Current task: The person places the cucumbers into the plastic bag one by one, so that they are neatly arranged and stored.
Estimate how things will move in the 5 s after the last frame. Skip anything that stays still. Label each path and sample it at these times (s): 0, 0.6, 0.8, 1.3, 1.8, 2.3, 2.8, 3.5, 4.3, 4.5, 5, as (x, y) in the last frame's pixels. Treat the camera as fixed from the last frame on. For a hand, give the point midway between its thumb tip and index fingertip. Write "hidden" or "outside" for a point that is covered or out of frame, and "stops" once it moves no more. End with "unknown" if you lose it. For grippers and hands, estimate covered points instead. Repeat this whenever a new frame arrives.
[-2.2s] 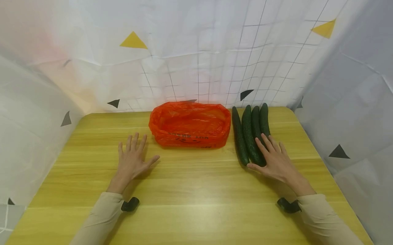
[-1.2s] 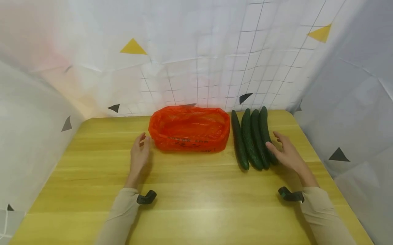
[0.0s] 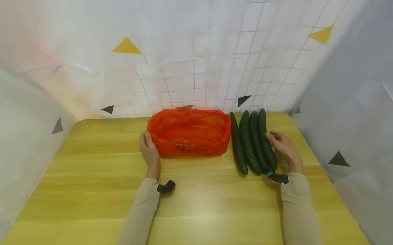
long tapered dark green cucumber: (265, 139) (263, 140) (262, 140) (264, 139) (266, 139) (268, 132) (274, 118) (274, 106) (269, 101) (267, 100) (257, 99)
right hand: (273, 132) (268, 134) (269, 134) (269, 134) (273, 133) (277, 126) (281, 118) (277, 112) (273, 110) (270, 109) (261, 109)

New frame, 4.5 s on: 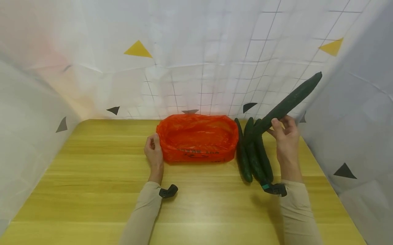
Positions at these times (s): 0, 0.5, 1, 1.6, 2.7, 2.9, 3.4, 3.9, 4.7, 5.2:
long tapered dark green cucumber: (283, 108) (272, 107) (258, 106) (239, 108) (221, 112) (215, 116) (205, 125) (197, 132) (192, 139) (189, 143)
right hand: (278, 117) (268, 116) (254, 117) (239, 121) (229, 126) (226, 128) (219, 134) (214, 139) (210, 143) (208, 146)

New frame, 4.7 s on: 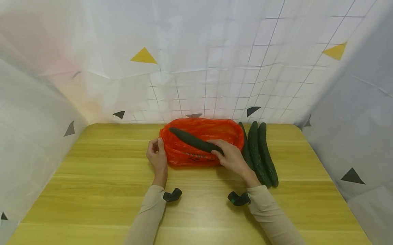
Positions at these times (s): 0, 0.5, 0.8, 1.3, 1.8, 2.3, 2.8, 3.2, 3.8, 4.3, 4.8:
long tapered dark green cucumber: (196, 142) (193, 146) (193, 148) (193, 151) (195, 155) (196, 157) (198, 159) (199, 159) (200, 159) stops
right hand: (214, 147) (212, 150) (212, 151) (211, 153) (211, 156) (211, 157) (211, 159) (212, 158) (216, 156) (224, 150) (233, 145)

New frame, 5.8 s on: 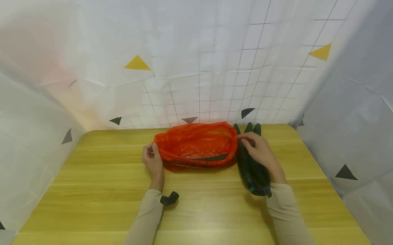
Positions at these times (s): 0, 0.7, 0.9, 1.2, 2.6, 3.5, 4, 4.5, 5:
right hand: (244, 139) (257, 137) (259, 138) (263, 139) (266, 146) stops

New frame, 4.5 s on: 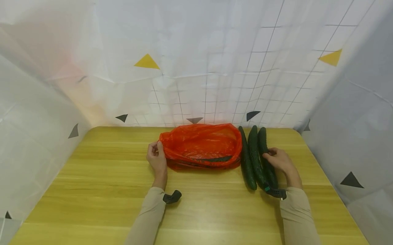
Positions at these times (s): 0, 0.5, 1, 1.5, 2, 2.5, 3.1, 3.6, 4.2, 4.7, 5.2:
slightly curved dark green cucumber: (266, 157) (266, 157) (266, 155) (267, 150) (267, 145) (269, 139) (272, 129) (275, 122) (272, 121) stops
right hand: (270, 152) (270, 151) (271, 148) (272, 143) (275, 138) (276, 135) (278, 131) (278, 129) (274, 128) (271, 127) (269, 128)

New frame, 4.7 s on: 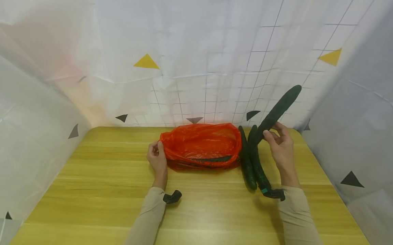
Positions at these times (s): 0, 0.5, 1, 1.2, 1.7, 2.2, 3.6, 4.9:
slightly curved dark green cucumber: (270, 120) (270, 119) (266, 120) (262, 120) (255, 121) (246, 122) (215, 135) (198, 147)
right hand: (271, 127) (269, 127) (263, 129) (260, 130) (253, 131) (247, 133) (226, 141) (216, 149)

